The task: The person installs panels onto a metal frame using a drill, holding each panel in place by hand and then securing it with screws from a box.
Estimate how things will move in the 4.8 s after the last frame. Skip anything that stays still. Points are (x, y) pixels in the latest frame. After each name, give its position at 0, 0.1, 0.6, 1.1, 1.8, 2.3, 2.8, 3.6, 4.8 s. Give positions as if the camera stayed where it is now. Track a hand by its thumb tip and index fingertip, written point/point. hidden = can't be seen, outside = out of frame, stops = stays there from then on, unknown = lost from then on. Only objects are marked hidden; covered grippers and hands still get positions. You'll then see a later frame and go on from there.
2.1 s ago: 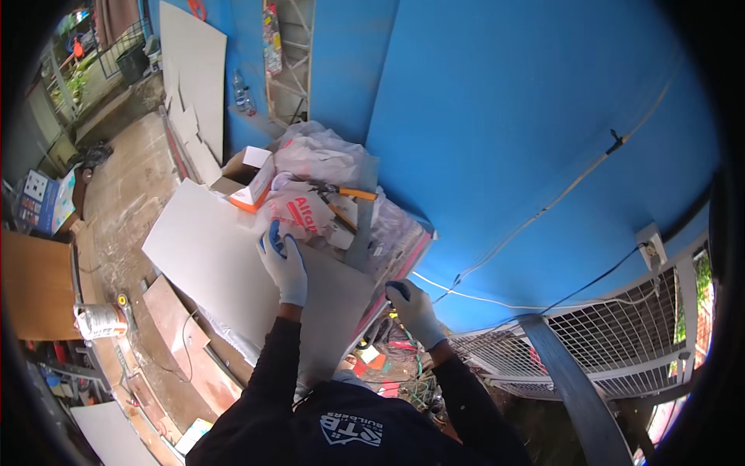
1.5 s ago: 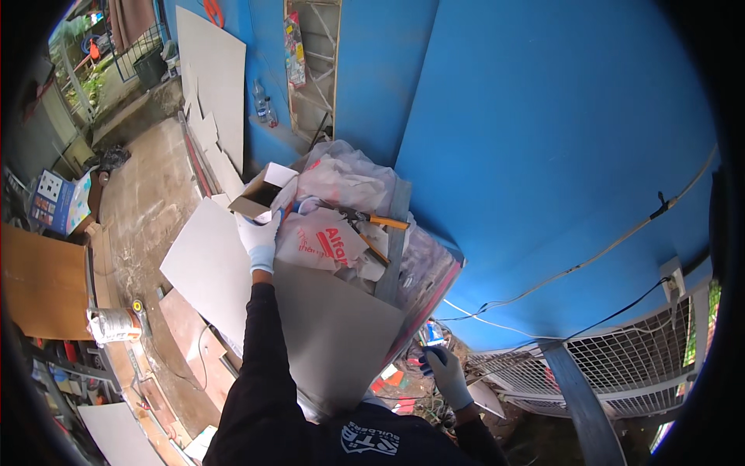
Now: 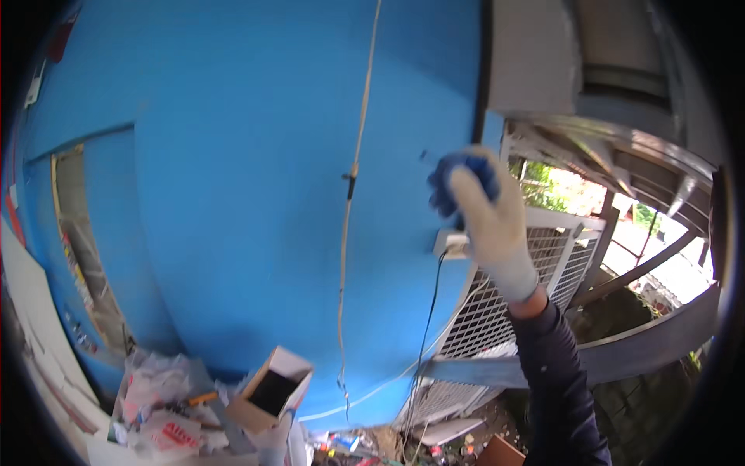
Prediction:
orange and white screw box: (271, 391) (272, 398) (249, 387) (243, 390) hidden hidden hidden hidden hidden
small black screw: hidden (518, 38) outside outside hidden hidden hidden hidden hidden
left hand: (290, 411)/(248, 389) (282, 417)/(240, 399) (269, 419)/(228, 404) (264, 423)/(222, 411) (259, 424)/(217, 413) (257, 426)/(214, 418) (257, 428)/(213, 421) (259, 428)/(215, 423) (260, 428)/(220, 424)
right hand: (444, 197)/(440, 189) (525, 50)/(511, 50) outside outside (577, 60)/(600, 53) (570, 120)/(586, 71) (570, 115)/(594, 83) (573, 117)/(594, 92) (576, 116)/(596, 90)

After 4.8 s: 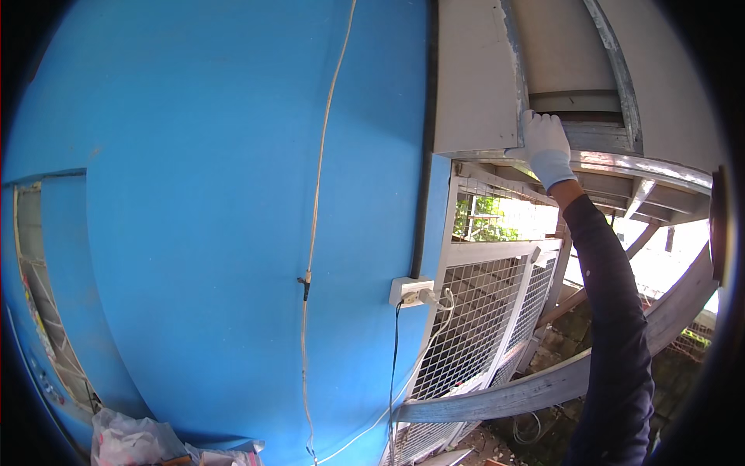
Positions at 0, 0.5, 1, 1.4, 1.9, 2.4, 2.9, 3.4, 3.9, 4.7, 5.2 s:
orange and white screw box: hidden hidden hidden hidden hidden (210, 462) (259, 409) (404, 125) (442, 25) (454, 13) (452, 7)
white mesh bag with pink zipper: hidden hidden hidden hidden hidden hidden hidden (340, 246) (393, 116) (401, 83) (391, 80)
left hand: outside outside outside outside outside outside (252, 424)/(226, 408) (429, 114)/(403, 99) (470, 17)/(445, 16) (476, 2)/outside outside
right hand: (512, 151)/(531, 122) (511, 151)/(529, 122) (513, 150)/(531, 121) (515, 143)/(531, 120) (528, 130)/(529, 121) (510, 148)/(529, 123) (508, 152)/(529, 122) (501, 149)/(517, 123) (495, 113)/(500, 110) (511, 125)/(516, 115) (516, 128)/(517, 118)

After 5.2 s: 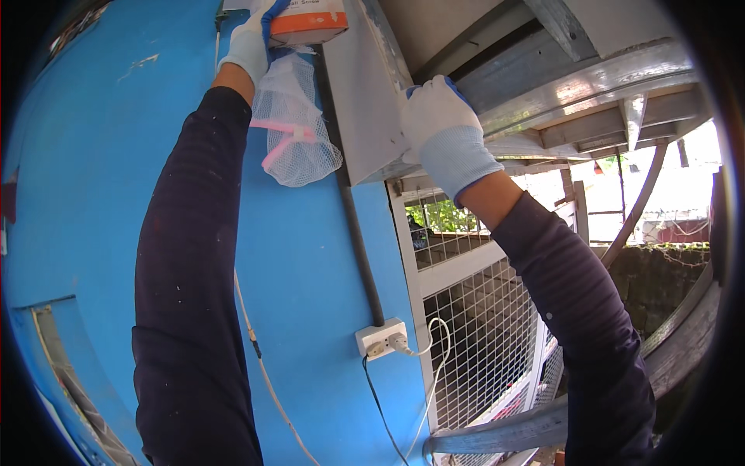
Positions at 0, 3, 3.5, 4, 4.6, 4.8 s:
left hand: (284, 0)/(275, 8) outside stops

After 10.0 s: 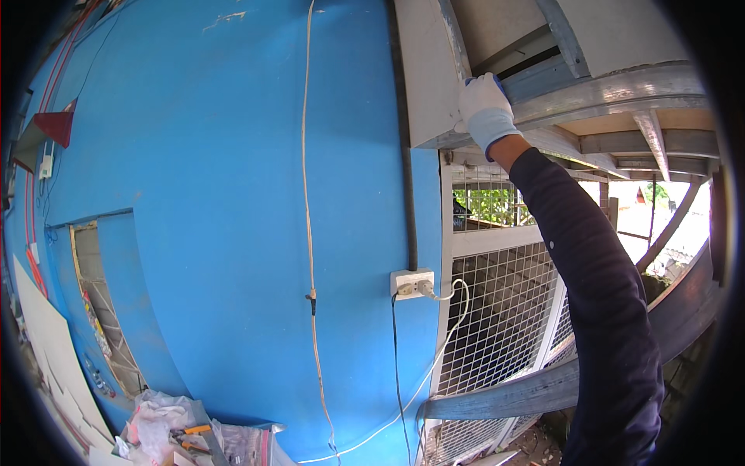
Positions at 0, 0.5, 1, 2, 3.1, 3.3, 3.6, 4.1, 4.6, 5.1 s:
right hand: (465, 118)/(470, 98) (466, 114)/(469, 93) (466, 110)/(470, 95) (464, 109)/(469, 96) (464, 114)/(469, 91) (467, 107)/(472, 93) (461, 91)/(470, 89) (457, 98)/(465, 92) (467, 113)/(470, 102) (472, 124)/(474, 98)

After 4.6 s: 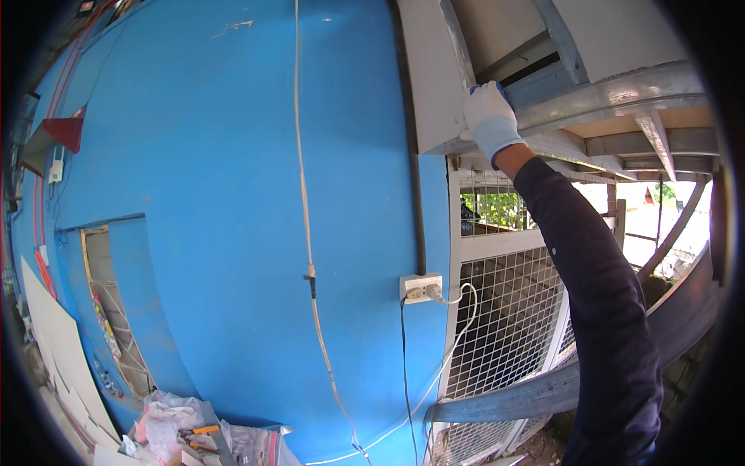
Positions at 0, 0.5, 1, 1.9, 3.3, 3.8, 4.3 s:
left hand: outside outside outside/(244, 465) (313, 436)/(321, 432) (344, 444)/(362, 422) outside/(353, 452) outside
right hand: (473, 119)/(475, 108) (478, 130)/(479, 104) (441, 66)/(450, 53) outside outside unknown

